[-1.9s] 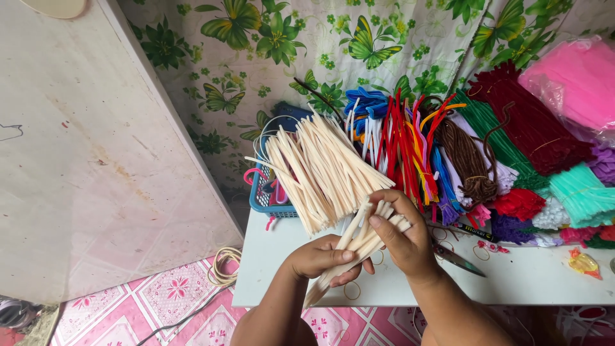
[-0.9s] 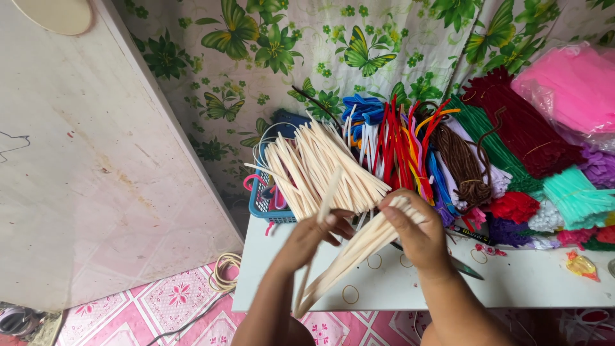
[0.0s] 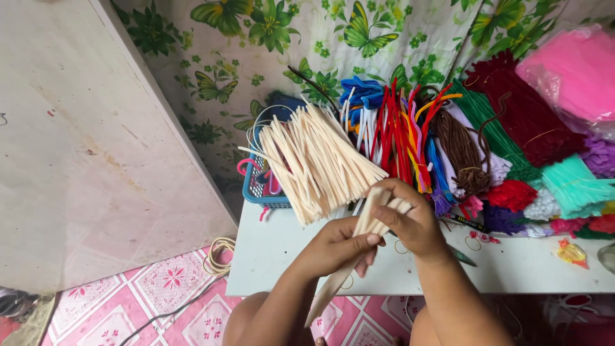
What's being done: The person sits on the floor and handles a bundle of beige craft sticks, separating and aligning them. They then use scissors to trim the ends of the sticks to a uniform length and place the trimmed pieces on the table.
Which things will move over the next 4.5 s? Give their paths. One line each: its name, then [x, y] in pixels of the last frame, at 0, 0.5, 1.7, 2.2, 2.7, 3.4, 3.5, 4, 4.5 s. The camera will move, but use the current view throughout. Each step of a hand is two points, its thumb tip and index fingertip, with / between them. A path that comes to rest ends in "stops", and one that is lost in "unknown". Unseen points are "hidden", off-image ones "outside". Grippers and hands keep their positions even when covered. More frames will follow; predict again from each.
small bundle of beige pipe cleaners: [354, 252] [343, 231] [348, 232] [350, 234] [327, 255] [320, 244] [321, 244] [328, 245] [326, 254]
left hand: [376, 239]/[379, 248] [360, 225]/[358, 241] [364, 236]/[357, 247] [371, 240]/[358, 249] [349, 231]/[345, 246] [337, 226]/[339, 251] [337, 225]/[340, 250] [344, 230]/[347, 253] [347, 229]/[349, 253]
right hand: [377, 207]/[372, 194] [384, 204]/[379, 201] [371, 218]/[368, 198] [347, 217]/[351, 184] [354, 200]/[332, 179] [353, 215]/[351, 209] [350, 216]/[350, 210] [354, 214]/[351, 206] [354, 207]/[351, 206]

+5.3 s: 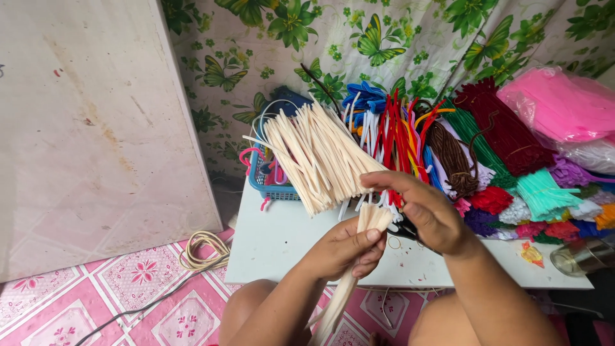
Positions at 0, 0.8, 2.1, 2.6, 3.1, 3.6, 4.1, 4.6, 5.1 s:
small bundle of beige pipe cleaners: [354, 265] [377, 235] [359, 246] [392, 215] [399, 217] [378, 166] [358, 184] [356, 195] [348, 215]
left hand: [377, 234]/[385, 246] [403, 234]/[399, 233] [390, 212]/[391, 227] [335, 246]/[333, 257] [326, 271]/[317, 283] [363, 237]/[359, 239] [379, 219]/[375, 217] [379, 228]/[370, 225] [380, 233]/[360, 220]
right hand: [407, 210]/[366, 184] [370, 208]/[375, 223] [406, 206]/[385, 197] [459, 196]/[445, 186] [465, 184]/[457, 177] [448, 184]/[445, 184] [378, 219]/[371, 223] [374, 236]/[367, 233] [353, 248]/[349, 259]

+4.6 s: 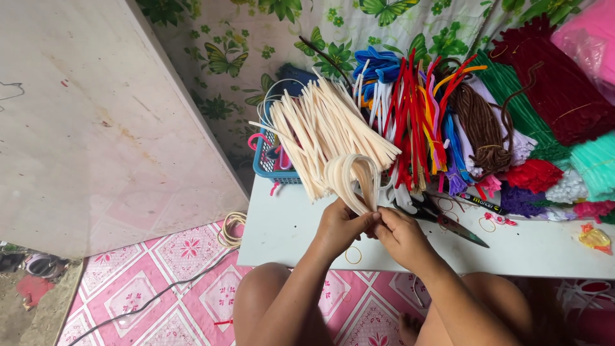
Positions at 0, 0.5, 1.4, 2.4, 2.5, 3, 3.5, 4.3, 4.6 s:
small bundle of beige pipe cleaners: [353, 181] [345, 203] [337, 210] [375, 218] [373, 221] [375, 226] [374, 225] [342, 232] [350, 232]
black-handled scissors: [442, 220] [442, 220] [442, 220] [442, 220] [442, 220] [442, 220] [442, 220] [463, 230] [460, 284]
left hand: [377, 217]/[368, 213] [374, 222]/[357, 208] [357, 218]/[353, 201] [377, 232]/[367, 227] [378, 233]/[366, 229] [379, 232]/[366, 237] [376, 235]/[369, 233] [363, 243]/[366, 236] [370, 238]/[379, 234]
right hand: [372, 224]/[367, 221] [354, 236]/[349, 247] [358, 249]/[356, 226] [357, 241]/[375, 161] [352, 245]/[360, 170] [355, 220]/[349, 217] [362, 231]/[359, 201] [468, 243]/[461, 219] [462, 267]/[454, 249]

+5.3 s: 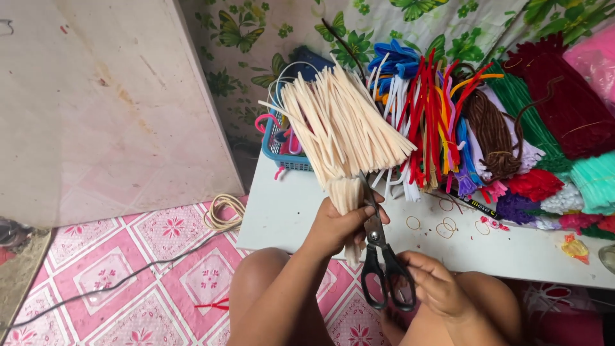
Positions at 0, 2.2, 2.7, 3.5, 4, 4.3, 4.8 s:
small bundle of beige pipe cleaners: [347, 207] [367, 239] [366, 239] [359, 231] [362, 231] [366, 236] [371, 239]
black-handled scissors: [376, 236] hidden [411, 292] [410, 287] [405, 288] [405, 290] [418, 283]
left hand: [373, 209]/[379, 201] [379, 277]/[360, 258] [378, 277]/[359, 256] [366, 252]/[363, 241] [372, 248]/[357, 254] [373, 258]/[362, 256] [377, 263]/[364, 260]

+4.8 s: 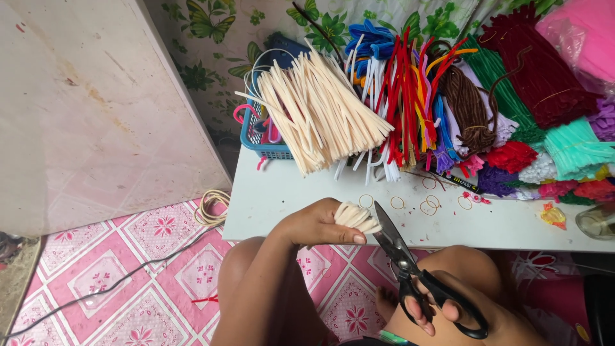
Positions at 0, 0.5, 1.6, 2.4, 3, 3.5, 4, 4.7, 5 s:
small bundle of beige pipe cleaners: [355, 219] [356, 223] [369, 237] [363, 233] [371, 244] [379, 253] [379, 223] [369, 199] [365, 204]
black-handled scissors: [403, 259] [405, 267] [409, 270] [414, 285] [417, 284] [420, 277] [431, 189] [417, 166] [417, 164]
left hand: [361, 242]/[349, 240] [362, 244]/[345, 244] [373, 254]/[355, 256] [367, 261]/[373, 248] [382, 277]/[378, 265] [383, 275]/[380, 264] [380, 234]/[376, 220] [366, 207]/[368, 208] [378, 227]/[368, 201]
right hand: [418, 290]/[409, 306] [439, 313]/[430, 322] [443, 333]/[425, 324] [480, 295]/[431, 314] [448, 304]/[429, 316] [452, 318]/[438, 312] [387, 232]/[403, 215] [369, 197]/[378, 196] [370, 189]/[380, 191]

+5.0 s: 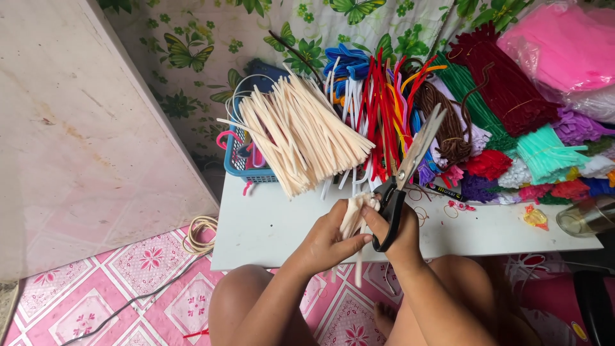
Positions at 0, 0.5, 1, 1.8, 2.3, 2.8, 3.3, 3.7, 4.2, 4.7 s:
small bundle of beige pipe cleaners: [356, 219] [342, 214] [355, 229] [365, 231] [361, 250] [347, 236] [335, 230] [335, 249] [335, 246] [342, 245]
black-handled scissors: [402, 178] [376, 263] [383, 260] [447, 248] [421, 220] [417, 215] stops
left hand: [371, 241]/[359, 216] [354, 229]/[355, 215] [361, 236]/[361, 227] [369, 249]/[367, 238] [367, 255]/[376, 247] [349, 240]/[353, 236] [338, 240]/[338, 236] [351, 264]/[341, 275] [344, 261]/[336, 271] [358, 257]/[344, 273]
right hand: [360, 204]/[369, 205] [387, 293]/[377, 302] [403, 319]/[381, 310] [451, 301]/[443, 294] [442, 242]/[451, 231] [353, 231]/[355, 220] [354, 219]/[340, 206] [329, 242]/[314, 239] [343, 222]/[319, 230] [333, 228]/[322, 232]

